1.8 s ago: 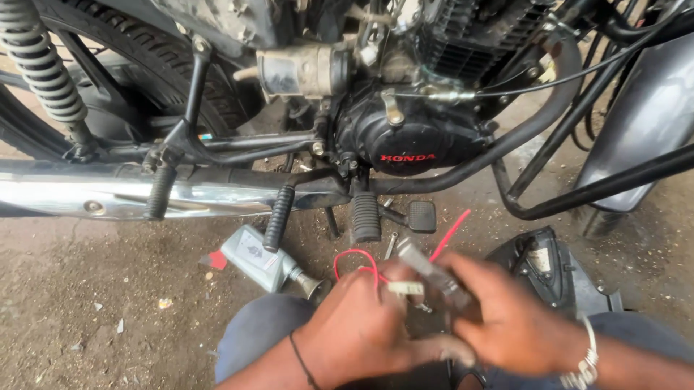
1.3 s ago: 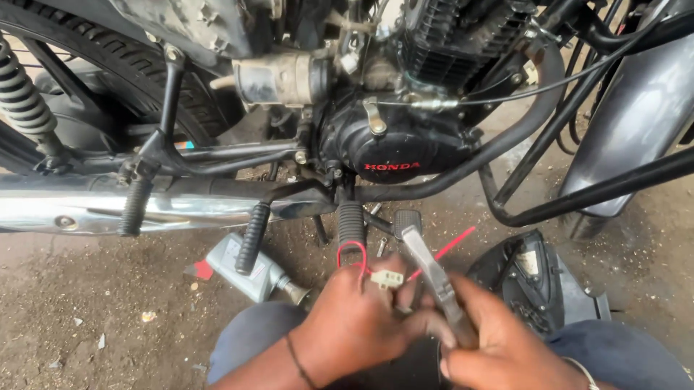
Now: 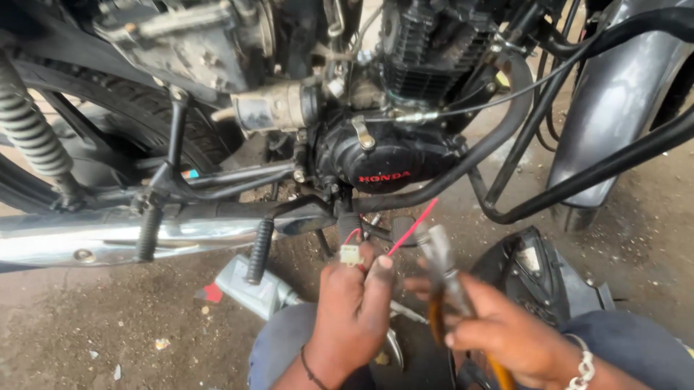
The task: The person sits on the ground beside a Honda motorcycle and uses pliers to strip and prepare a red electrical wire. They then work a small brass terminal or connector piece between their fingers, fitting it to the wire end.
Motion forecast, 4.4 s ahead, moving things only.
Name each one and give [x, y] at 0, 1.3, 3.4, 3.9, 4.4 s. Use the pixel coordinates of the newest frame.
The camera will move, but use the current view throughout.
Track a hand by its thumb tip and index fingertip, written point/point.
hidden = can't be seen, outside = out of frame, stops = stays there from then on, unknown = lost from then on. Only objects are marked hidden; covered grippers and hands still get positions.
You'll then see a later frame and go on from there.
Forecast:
orange-handled pliers: [452, 295] [449, 291] hidden [446, 337] [450, 323]
red wire with white connector: [374, 255] [407, 245] [344, 302] [372, 311] [301, 289]
left hand: [381, 258]/[374, 288] [421, 277]/[398, 281] [360, 316]/[366, 301] [386, 329]/[395, 321] [283, 309]/[267, 241]

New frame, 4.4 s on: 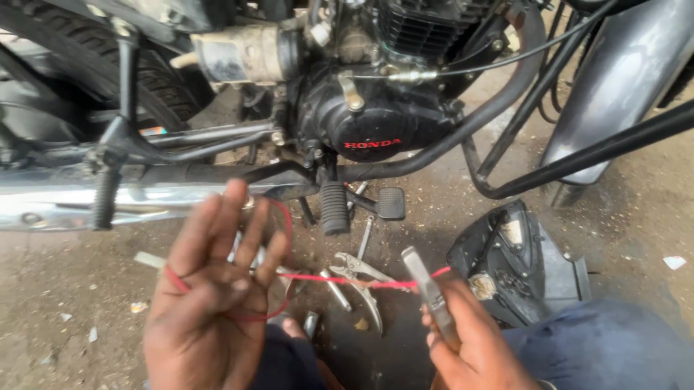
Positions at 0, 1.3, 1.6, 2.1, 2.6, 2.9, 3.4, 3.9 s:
orange-handled pliers: [437, 305] [385, 258] [378, 265] [390, 275] [380, 299] [384, 310] [397, 331] [424, 303]
red wire with white connector: [276, 276] [392, 298] [343, 252] [326, 262] [323, 299] [316, 316] [334, 338] [336, 341]
left hand: [254, 299]/[235, 221] [344, 244]/[367, 215] [369, 272]/[358, 274] [363, 284]/[350, 274] [346, 315]/[351, 329] [359, 368]/[355, 342] [374, 350]/[346, 354] [389, 363]/[375, 345]
right hand: [433, 338]/[424, 289] [379, 294]/[379, 272] [398, 281]/[396, 247] [403, 317]/[391, 286] [399, 310]/[383, 258] [403, 322]/[372, 271] outside/[379, 318] [396, 355]/[384, 286]

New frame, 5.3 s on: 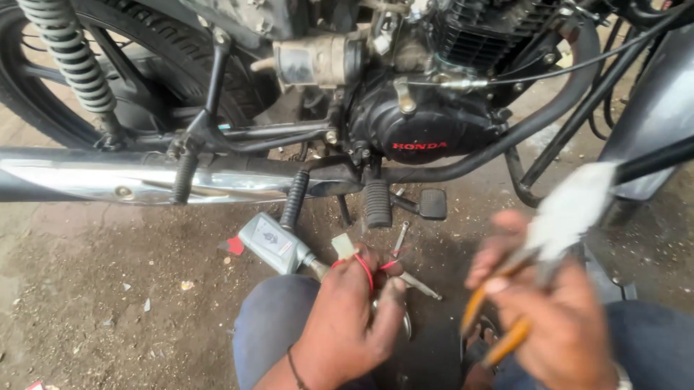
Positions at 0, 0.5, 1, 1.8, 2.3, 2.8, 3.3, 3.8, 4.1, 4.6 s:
orange-handled pliers: [537, 258] [437, 278] [415, 274] [388, 274] [424, 271] [412, 270] [466, 260] [438, 365] [431, 349] [425, 349]
red wire with white connector: [364, 268] [352, 265] [363, 268] [347, 277] [374, 260] [347, 267] [323, 298] [363, 333] [390, 330] [397, 341]
left hand: [397, 280]/[386, 278] [375, 266]/[385, 239] [379, 285]/[375, 222] [370, 297]/[392, 276] [398, 269]/[408, 255] [379, 281]/[403, 265] [320, 314]/[348, 342] [384, 364]/[383, 363] [415, 380]/[387, 372] [419, 380]/[399, 368]
right hand: [502, 287]/[504, 220] [428, 313]/[410, 266] [410, 301]/[407, 237] [401, 289]/[400, 232] [425, 288]/[425, 247] [410, 303]/[405, 266] [440, 283]/[438, 252] outside/[416, 340] outside/[404, 337] [425, 389]/[409, 318]

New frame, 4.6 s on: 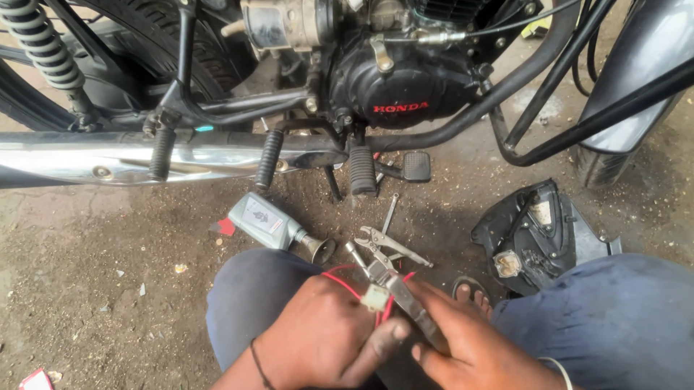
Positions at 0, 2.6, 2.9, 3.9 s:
orange-handled pliers: [412, 309] hidden [447, 313] [461, 318]
red wire with white connector: [380, 300] [386, 265] [381, 267] [422, 319]
left hand: [402, 335]/[383, 327] [404, 275]/[414, 272] [396, 273]/[401, 280] [420, 351]/[410, 336]

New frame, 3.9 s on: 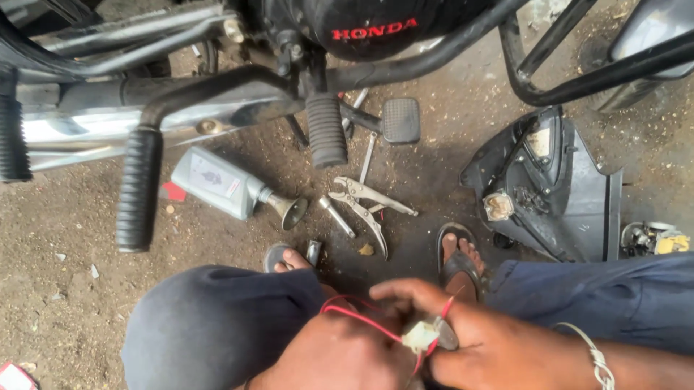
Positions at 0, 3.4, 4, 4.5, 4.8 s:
orange-handled pliers: [442, 336] hidden [463, 316] [504, 292] [529, 277]
red wire with white connector: [396, 334] [351, 319] [394, 336] [367, 340] [349, 342]
left hand: [392, 376]/[381, 356] [360, 353]/[399, 326] [404, 371]/[429, 357] unknown

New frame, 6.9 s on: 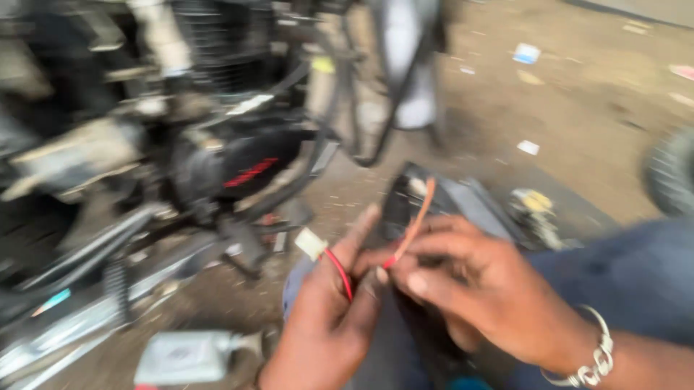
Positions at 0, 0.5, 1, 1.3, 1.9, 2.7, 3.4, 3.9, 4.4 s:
red wire with white connector: [347, 276] [438, 205] [548, 221] [508, 209] [541, 223] [504, 226] [479, 210] [509, 181] [535, 204]
left hand: [379, 287]/[372, 214] [482, 244]/[470, 185] [403, 294]/[409, 278] [400, 260]/[404, 249] [522, 192]/[521, 185] [484, 180]/[488, 179] [471, 171]/[474, 172] [459, 163]/[464, 166] [465, 150]/[462, 137]
right hand: [418, 277]/[399, 260] [511, 194]/[494, 183] [613, 116]/[607, 123] [512, 199]/[499, 199] [550, 250]/[538, 238] [515, 225]/[503, 219] [499, 204]/[493, 194] [527, 163]/[511, 162] [536, 176]/[524, 170]

